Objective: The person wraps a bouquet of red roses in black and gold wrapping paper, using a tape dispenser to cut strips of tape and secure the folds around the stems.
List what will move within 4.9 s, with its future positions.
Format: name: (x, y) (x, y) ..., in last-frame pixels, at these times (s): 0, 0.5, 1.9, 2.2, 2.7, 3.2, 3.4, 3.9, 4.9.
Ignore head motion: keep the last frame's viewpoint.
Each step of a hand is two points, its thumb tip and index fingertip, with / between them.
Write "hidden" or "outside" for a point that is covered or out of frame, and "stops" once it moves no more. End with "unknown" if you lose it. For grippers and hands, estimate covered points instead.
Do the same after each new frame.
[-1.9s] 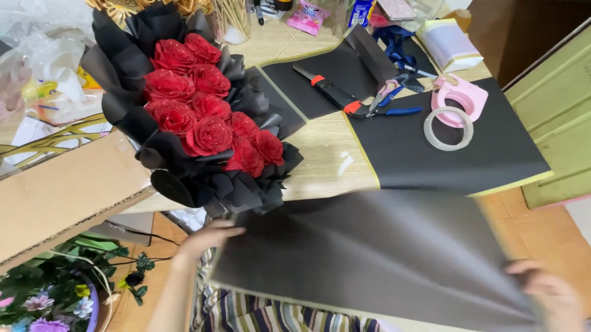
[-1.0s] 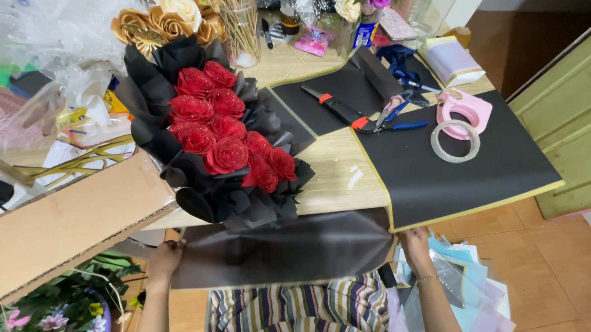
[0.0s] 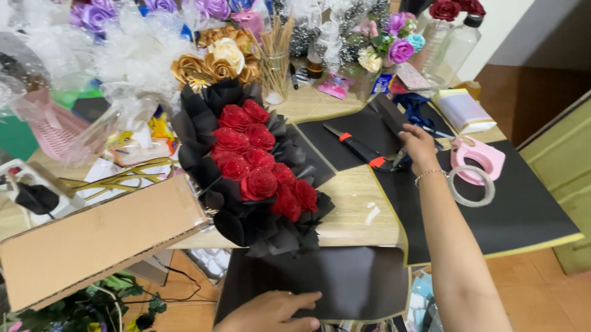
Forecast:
small black gold-edged wrapping sheet: (356, 134) (385, 94) (414, 214) (395, 208) (388, 202) (383, 198) (400, 201) (399, 202) (405, 234)
left hand: (317, 321)/(321, 293) (325, 318)/(329, 299) (393, 221)/(400, 215) (371, 217)/(372, 207) (371, 214)/(370, 210) (369, 202)/(353, 194) (396, 203)/(351, 189) (426, 244)/(405, 208) (407, 212)/(382, 184)
right hand: (402, 133)/(402, 126) (433, 71)/(430, 58) (460, 280)/(454, 294) (466, 276)/(455, 268) (408, 270)/(401, 253) (436, 251)/(432, 245) (450, 240)/(447, 231) (442, 242)/(436, 241) (443, 283)/(450, 296)

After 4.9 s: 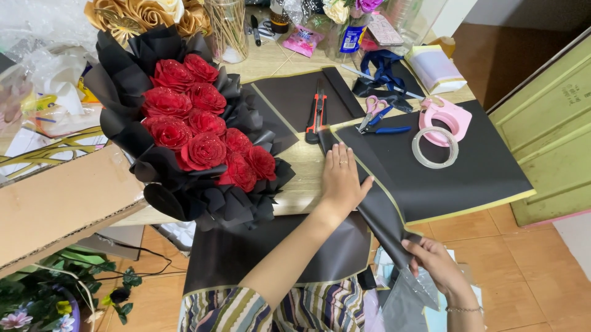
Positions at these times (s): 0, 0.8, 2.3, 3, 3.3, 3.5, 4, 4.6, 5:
small black gold-edged wrapping sheet: (369, 198) (379, 202) (364, 170) (363, 182) (363, 182) (363, 182) (363, 182) (363, 182) (368, 186)
clear tape roll: (435, 148) (435, 148) (442, 152) (362, 127) (412, 115) (440, 133) (433, 147) (431, 148) (426, 150)
pink tape dispenser body: (445, 121) (445, 121) (445, 121) (445, 121) (445, 121) (445, 121) (445, 121) (431, 143) (428, 144)
pink tape dispenser cover half: hidden hidden (432, 115) (386, 104) stops
left hand: (373, 176)/(348, 148) (367, 174)/(338, 144) (356, 161)/(346, 139) (355, 187)/(338, 157) (358, 182)/(336, 157) (356, 178)/(336, 153) (357, 175)/(347, 153) (370, 188)/(346, 153) (374, 182)/(380, 168)
right hand: (403, 243)/(409, 254) (463, 175)/(464, 172) (448, 141)/(446, 140) (371, 117)/(374, 118) (429, 112)/(427, 113) (459, 134)/(454, 145) (454, 149)/(452, 149) (441, 139)/(457, 132) (406, 154)/(436, 135)

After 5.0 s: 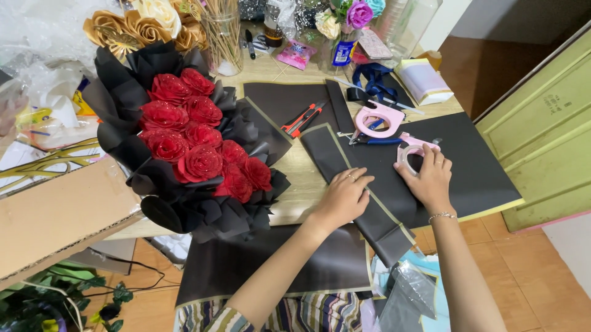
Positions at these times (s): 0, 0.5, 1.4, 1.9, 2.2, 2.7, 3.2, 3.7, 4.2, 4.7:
small black gold-edged wrapping sheet: (360, 196) (344, 212) stops
clear tape roll: (415, 160) (400, 164) (340, 173) (338, 170) (334, 167) (330, 170) hidden hidden hidden hidden
pink tape dispenser body: (416, 155) (401, 158) (335, 163) (332, 161) (328, 158) (320, 163) (317, 158) (341, 173) (338, 168) (335, 169)
pink tape dispenser cover half: (379, 119) (379, 119) (383, 115) (383, 121) (374, 125) (330, 157) (329, 152) (354, 167) (351, 162) (347, 162)
left hand: (366, 192)/(372, 178) (368, 177)/(370, 168) (332, 163)/(342, 168) (325, 163)/(339, 165) (324, 161)/(337, 159) (317, 157)/(336, 160) (328, 158)/(330, 163) (343, 175)/(337, 183) (312, 154)/(342, 176) (323, 155)/(341, 179)
right hand: (396, 165)/(424, 146) (391, 169)/(411, 150) (374, 135)/(378, 134) (378, 139)/(382, 135) (376, 155)/(378, 147) (344, 184)/(341, 177) (337, 190)/(333, 180) (381, 157)/(382, 144) (351, 164)/(372, 142) (349, 162)/(364, 141)

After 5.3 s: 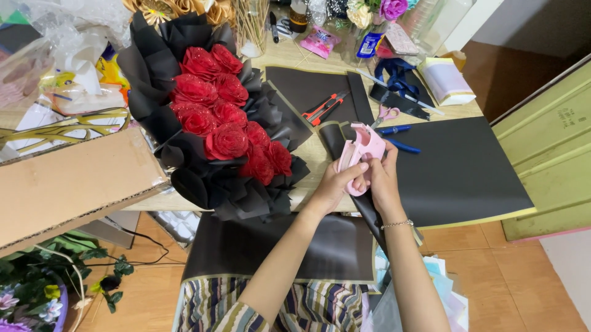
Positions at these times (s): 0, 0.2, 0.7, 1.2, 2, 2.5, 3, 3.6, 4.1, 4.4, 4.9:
small black gold-edged wrapping sheet: (367, 208) (367, 208) (367, 208) (367, 208) (367, 208) (367, 208) (367, 208) (367, 208) (348, 265) (337, 270) (406, 150)
clear tape roll: hidden hidden hidden (357, 170) (359, 173) (359, 172) (364, 212) (354, 243) (323, 221) (301, 216) (306, 217)
pink tape dispenser body: (358, 160) (358, 160) (358, 161) (363, 162) (365, 166) (366, 164) (376, 202) (372, 236) (341, 215) (323, 206) (319, 202)
left hand: (368, 164)/(361, 172) (369, 166)/(361, 174) (363, 170)/(360, 179) (373, 182)/(369, 186) (373, 187)/(371, 191) (369, 187)/(366, 191) (374, 231)/(355, 234) (369, 264)/(344, 257) (343, 234)/(328, 235) (325, 223)/(295, 230) (328, 235)/(316, 222)
right hand: (369, 157)/(379, 143) (370, 162)/(378, 148) (368, 166)/(377, 151) (372, 169)/(379, 145) (362, 167)/(380, 144) (363, 164)/(382, 139) (416, 184)/(401, 155) (412, 237)/(390, 216) (368, 238)/(364, 238) (346, 268)/(342, 256) (410, 161)/(438, 150)

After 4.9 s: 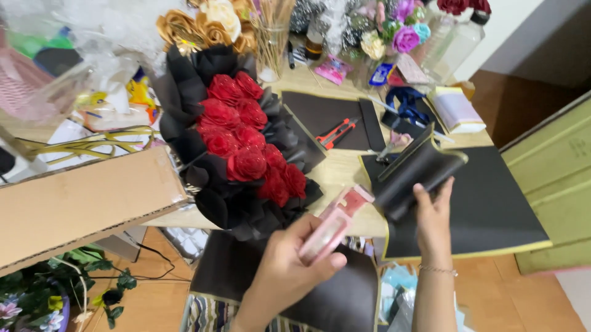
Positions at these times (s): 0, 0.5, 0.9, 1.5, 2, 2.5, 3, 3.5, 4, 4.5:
clear tape roll: (321, 238) (342, 249) (353, 252) hidden hidden hidden hidden hidden hidden hidden
pink tape dispenser body: (334, 224) (351, 229) (360, 234) (367, 235) (364, 234) (346, 232) (356, 230) (364, 237) stops
left hand: (344, 257)/(331, 243) (322, 273)/(343, 248) (338, 271)/(353, 254) (353, 277)/(353, 269) (356, 274)/(345, 268) (368, 287)/(333, 258) (360, 266)/(344, 260) (375, 284)/(354, 262) (374, 286)/(352, 265) (368, 278)/(350, 261)
right hand: (421, 186)/(449, 177) (393, 236)/(389, 221) (403, 250)/(403, 237) (384, 253)/(385, 228) (392, 247)/(383, 230) (377, 228)/(365, 220) (384, 234)/(377, 229) (398, 229)/(377, 228) (377, 262)/(389, 237) (375, 258)/(386, 236)

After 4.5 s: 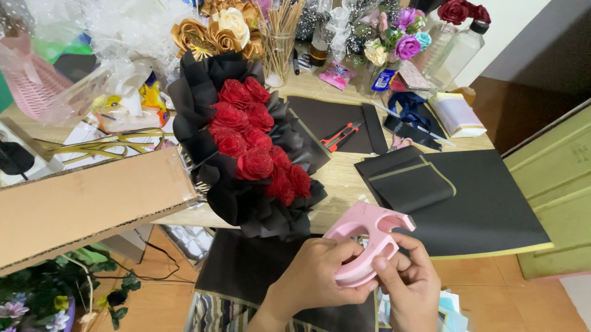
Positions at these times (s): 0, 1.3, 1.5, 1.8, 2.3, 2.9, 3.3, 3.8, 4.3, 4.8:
pink tape dispenser body: (368, 242) (376, 239) (379, 238) (387, 243) (395, 240) (402, 230) (405, 237) (407, 239) (391, 226) (395, 248)
left hand: (371, 278)/(353, 261) (369, 276)/(358, 270) (369, 279)/(369, 267) (376, 287)/(372, 276) (377, 289)/(376, 276) (363, 271)/(384, 260) (372, 272)/(386, 270) (376, 273)/(392, 271) (361, 268)/(376, 258) (380, 293)/(368, 282)
right hand: (378, 259)/(388, 238) (409, 238)/(391, 229) (412, 243)/(398, 238) (421, 252)/(411, 255) (432, 270)/(422, 253) (413, 282)/(429, 249) (403, 266)/(427, 264) (409, 269)/(426, 272) (430, 292)/(429, 263) (430, 266)/(425, 253)

